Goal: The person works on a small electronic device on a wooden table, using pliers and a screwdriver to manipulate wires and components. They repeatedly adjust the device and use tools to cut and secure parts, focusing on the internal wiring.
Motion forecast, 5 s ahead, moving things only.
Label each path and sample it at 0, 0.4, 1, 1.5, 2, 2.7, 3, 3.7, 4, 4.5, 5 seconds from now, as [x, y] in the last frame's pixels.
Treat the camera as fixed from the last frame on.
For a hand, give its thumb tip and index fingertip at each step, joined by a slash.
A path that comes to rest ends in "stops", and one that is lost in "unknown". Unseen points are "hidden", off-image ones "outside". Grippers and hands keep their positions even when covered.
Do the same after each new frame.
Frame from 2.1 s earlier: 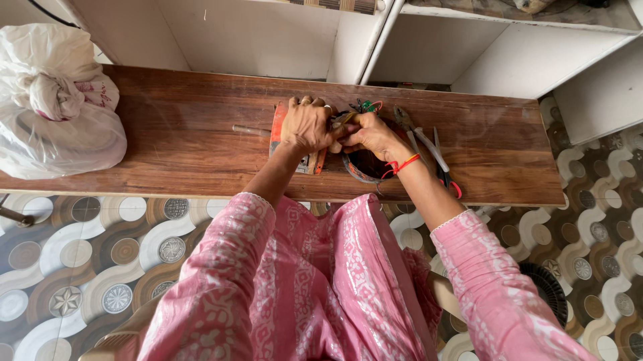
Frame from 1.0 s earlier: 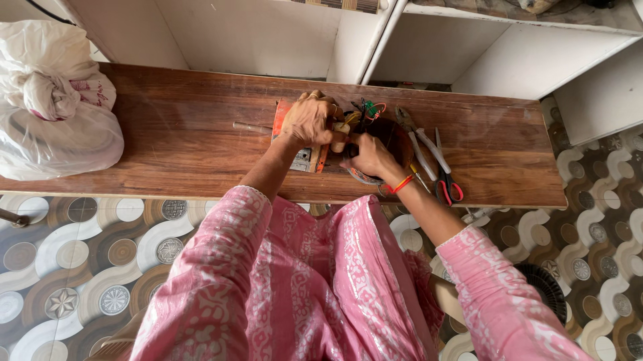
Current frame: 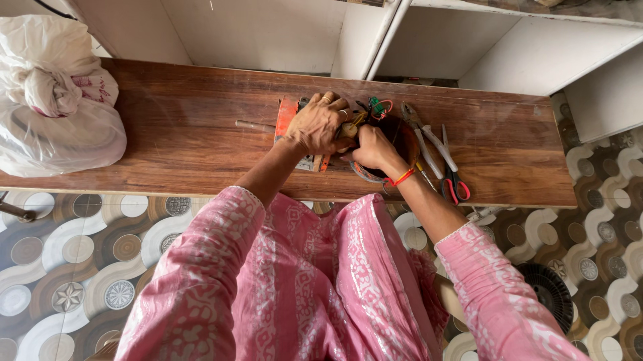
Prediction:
left hand: [349, 147]/[349, 119] [346, 137]/[348, 116] [353, 131]/[344, 122] [357, 128]/[344, 114] [353, 133]/[341, 119] [352, 130]/[342, 119] [354, 128]/[338, 116] [364, 124]/[339, 118] [360, 137]/[336, 120] [352, 122]/[340, 115] [329, 107]/[308, 107]
right hand: [343, 157]/[355, 142] [345, 148]/[341, 142] [350, 148]/[348, 139] [353, 150]/[348, 144] [339, 153]/[347, 144] [338, 149]/[347, 145] [342, 151]/[354, 143] [341, 152]/[351, 146] [338, 151]/[350, 143] [352, 135]/[354, 135] [352, 116]/[353, 113]

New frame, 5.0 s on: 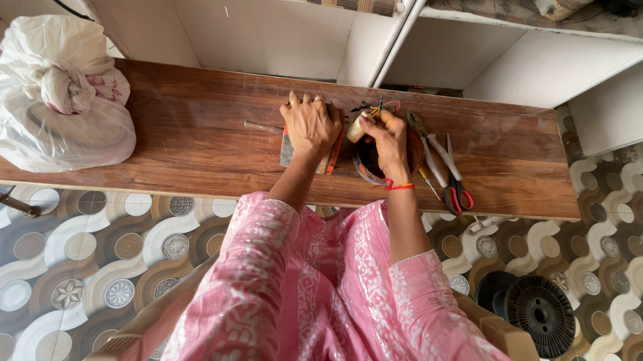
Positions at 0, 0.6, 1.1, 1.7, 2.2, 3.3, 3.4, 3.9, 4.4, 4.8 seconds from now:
beige capacitor with wires: [359, 127] [356, 133] [355, 131] [353, 129] [355, 132] [352, 134] [351, 136] stops
right hand: [360, 119]/[361, 117] [353, 130]/[360, 124] [353, 137]/[361, 126] [352, 138]/[357, 124] [350, 141]/[357, 126] [360, 156]/[364, 117] [356, 162]/[354, 119] [357, 151]/[354, 123] [355, 153]/[353, 122] [352, 153]/[351, 120]

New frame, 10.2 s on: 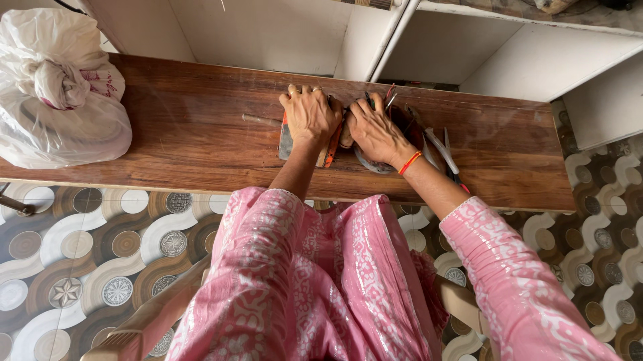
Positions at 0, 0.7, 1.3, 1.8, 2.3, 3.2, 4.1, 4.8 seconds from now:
round rusty motor cover: [383, 141] [383, 141] [383, 141] [383, 141] [383, 141] [397, 141] [397, 135] [398, 135]
left hand: [335, 100]/[315, 103] [335, 100]/[316, 106] [336, 98]/[317, 101] [363, 119]/[356, 92] [364, 129]/[346, 116] [365, 133]/[348, 113] [360, 133]/[343, 115] [362, 138]/[347, 115]
right hand: [361, 132]/[359, 125] [365, 133]/[364, 128] [354, 152]/[360, 125] [385, 119]/[374, 127] [352, 150]/[347, 144] [352, 143]/[353, 130] [350, 145]/[348, 134] [350, 145]/[352, 130]

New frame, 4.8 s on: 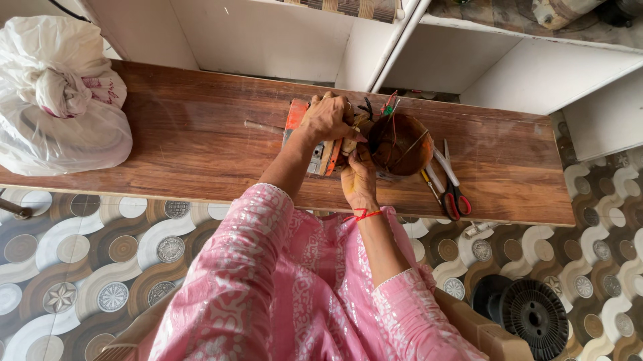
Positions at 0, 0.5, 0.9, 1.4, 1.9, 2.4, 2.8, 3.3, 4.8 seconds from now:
left hand: [363, 144]/[349, 121] [363, 142]/[346, 126] [354, 134]/[338, 125] [361, 140]/[345, 126] [358, 142]/[345, 126] [357, 143]/[344, 126] [354, 147]/[344, 126] [355, 147]/[344, 126] [347, 131]/[346, 124]
right hand: [351, 150]/[354, 136] [349, 149]/[345, 147] [340, 155]/[345, 146] [347, 156]/[350, 148] [345, 157]/[352, 152] [342, 154]/[349, 144] [342, 157]/[351, 154] [344, 156]/[346, 151] [350, 138]/[350, 140]

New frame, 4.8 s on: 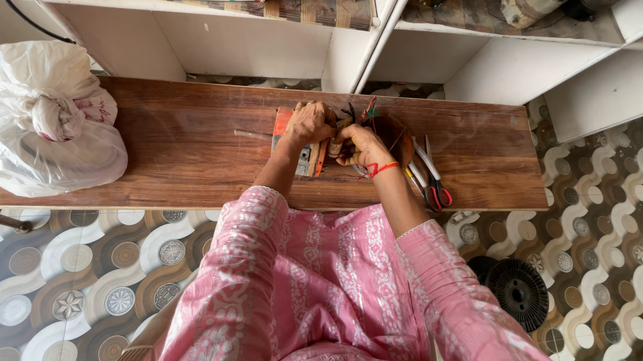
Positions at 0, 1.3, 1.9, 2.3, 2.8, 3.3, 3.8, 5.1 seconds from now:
white-handled pliers: [420, 157] [420, 157] [420, 157] [420, 157] [413, 155] [414, 160] [417, 94] [368, 124]
left hand: [335, 132]/[333, 126] [336, 167]/[315, 115] [336, 162]/[316, 112] [335, 161]/[330, 119] [342, 157]/[329, 120] [337, 155]/[329, 124] [337, 154]/[328, 124] [341, 159]/[326, 117]
right hand: [338, 138]/[338, 140] [334, 126]/[325, 139] [331, 128]/[329, 139] [402, 121]/[404, 124] [399, 157]/[421, 126] [393, 171]/[419, 127] [430, 126]/[433, 104] [406, 148]/[394, 113]

